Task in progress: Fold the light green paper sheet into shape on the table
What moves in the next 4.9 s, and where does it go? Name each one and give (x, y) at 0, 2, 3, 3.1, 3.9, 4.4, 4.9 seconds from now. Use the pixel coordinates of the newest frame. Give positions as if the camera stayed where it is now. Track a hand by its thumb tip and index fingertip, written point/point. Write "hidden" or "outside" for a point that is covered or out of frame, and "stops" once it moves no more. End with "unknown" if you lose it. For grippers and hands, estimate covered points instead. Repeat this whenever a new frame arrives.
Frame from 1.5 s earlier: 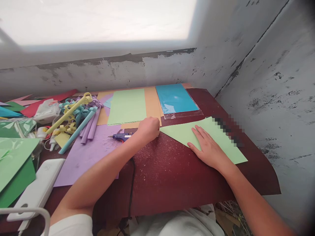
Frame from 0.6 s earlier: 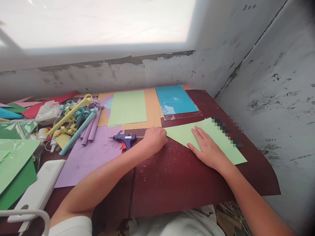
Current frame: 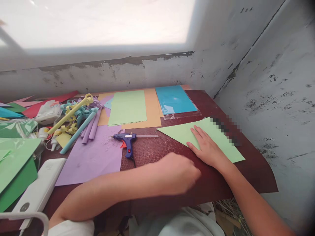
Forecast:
light green folded paper sheet: (202, 136) (199, 136) (198, 136) (198, 135) (173, 93) (171, 86) (179, 109)
left hand: (187, 177)/(183, 179) outside (164, 137)/(166, 130) (164, 135)/(167, 131) (146, 123)/(152, 118) (149, 98)/(152, 96) (154, 113)/(159, 107)
right hand: (188, 142)/(191, 129) (182, 158)/(173, 146) unknown

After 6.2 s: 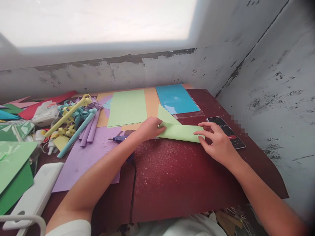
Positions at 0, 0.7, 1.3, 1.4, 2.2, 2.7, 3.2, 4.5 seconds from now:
light green folded paper sheet: (178, 130) (178, 129) (177, 140) (175, 140) (159, 136) (181, 138) (197, 146) (194, 150)
left hand: (164, 128)/(158, 132) (171, 132)/(170, 130) (163, 124)/(172, 130) (163, 122)/(170, 127) (150, 130)/(148, 127) (160, 129)/(162, 127) (174, 127)/(179, 128) (176, 152)/(177, 143)
right hand: (201, 136)/(194, 134) (191, 141)/(184, 141) (208, 124)/(201, 123) (202, 129)/(195, 126) (178, 130)/(176, 121) (197, 147)/(196, 143) (200, 153)/(199, 146) (195, 149)/(191, 143)

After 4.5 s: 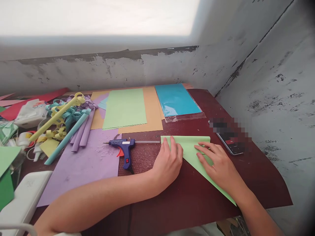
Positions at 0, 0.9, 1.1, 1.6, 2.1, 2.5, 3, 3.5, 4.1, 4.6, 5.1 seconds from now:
left hand: (178, 157)/(178, 147) (183, 157)/(178, 141) (183, 157)/(177, 142) (183, 156)/(177, 142) (182, 154)/(177, 142) (183, 152)/(176, 142) (186, 153)/(177, 147) (187, 154)/(181, 141) (188, 155)/(180, 141) (189, 156)/(180, 144) (189, 156)/(181, 145)
right hand: (198, 155)/(194, 148) (201, 158)/(196, 152) (201, 158)/(197, 153) (201, 158)/(196, 153) (202, 158)/(197, 153) (218, 157)/(208, 147) (217, 162)/(209, 151) (218, 162)/(210, 151) (217, 162)/(209, 151) (215, 160)/(208, 152) (199, 146)/(191, 138)

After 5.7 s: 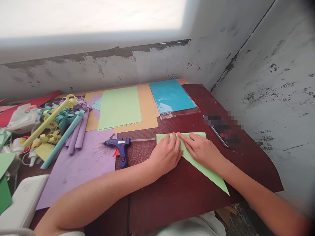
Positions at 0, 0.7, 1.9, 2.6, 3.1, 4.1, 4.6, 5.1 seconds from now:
light green folded paper sheet: (196, 154) (196, 154) (195, 153) (197, 153) (197, 154) (194, 153) (195, 155) (175, 150)
left hand: (183, 151)/(179, 137) (183, 151)/(175, 138) (181, 151)/(166, 135) (182, 151)/(166, 136) (181, 151)/(166, 134) (179, 150)/(168, 133) (169, 145)/(171, 143) (161, 134)/(160, 137)
right hand: (186, 142)/(179, 134) (186, 142)/(182, 134) (190, 141)/(192, 133) (208, 140)/(207, 130) (193, 142)/(183, 138) (197, 141)/(194, 134) (194, 141)/(191, 136) (174, 134)/(174, 139)

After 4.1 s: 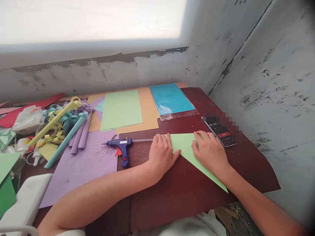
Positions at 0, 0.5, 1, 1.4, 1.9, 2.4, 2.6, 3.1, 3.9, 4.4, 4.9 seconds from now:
light green folded paper sheet: (193, 153) (194, 155) (175, 149) (172, 142) (172, 140) (172, 140) (172, 139) (171, 135) (171, 136) (169, 143) (165, 137)
left hand: (179, 150)/(168, 134) (169, 145)/(171, 143) (162, 134)/(161, 137) (154, 130)/(153, 133) (156, 128)/(158, 129) (157, 130)/(158, 131) (156, 130)/(159, 131) (157, 126)/(158, 128) (157, 131)/(157, 135) (162, 132)/(161, 134) (157, 129)/(155, 130)
right hand: (196, 141)/(193, 134) (193, 141)/(190, 136) (174, 134)/(174, 139) (163, 128)/(161, 130) (162, 127)/(160, 129) (163, 127)/(162, 130) (164, 127)/(162, 129) (170, 120)/(167, 120) (174, 114)/(174, 116) (169, 120)/(166, 117) (169, 120)/(167, 117)

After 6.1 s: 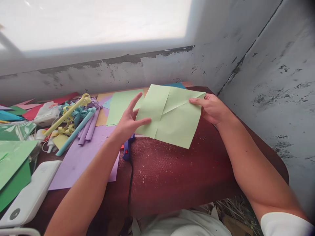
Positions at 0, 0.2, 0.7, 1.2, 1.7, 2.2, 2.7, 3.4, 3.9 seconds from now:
light green folded paper sheet: (170, 115) (168, 114) (169, 150) (169, 154) (174, 159) (175, 160) (175, 160) (172, 160) (175, 161)
left hand: (153, 120)/(142, 93) (152, 121)/(143, 100) (155, 137)/(157, 130) (156, 129)/(152, 135) (138, 108)/(137, 124) (153, 116)/(153, 120) (156, 119)/(155, 123) (159, 132)/(162, 134) (159, 133)/(162, 134)
right hand: (187, 100)/(187, 99) (188, 105)/(187, 102) (179, 121)/(176, 119) (175, 129)/(174, 131) (176, 133)/(179, 135) (177, 133)/(179, 135) (177, 133)/(178, 135) (172, 129)/(171, 131) (167, 131)/(166, 132)

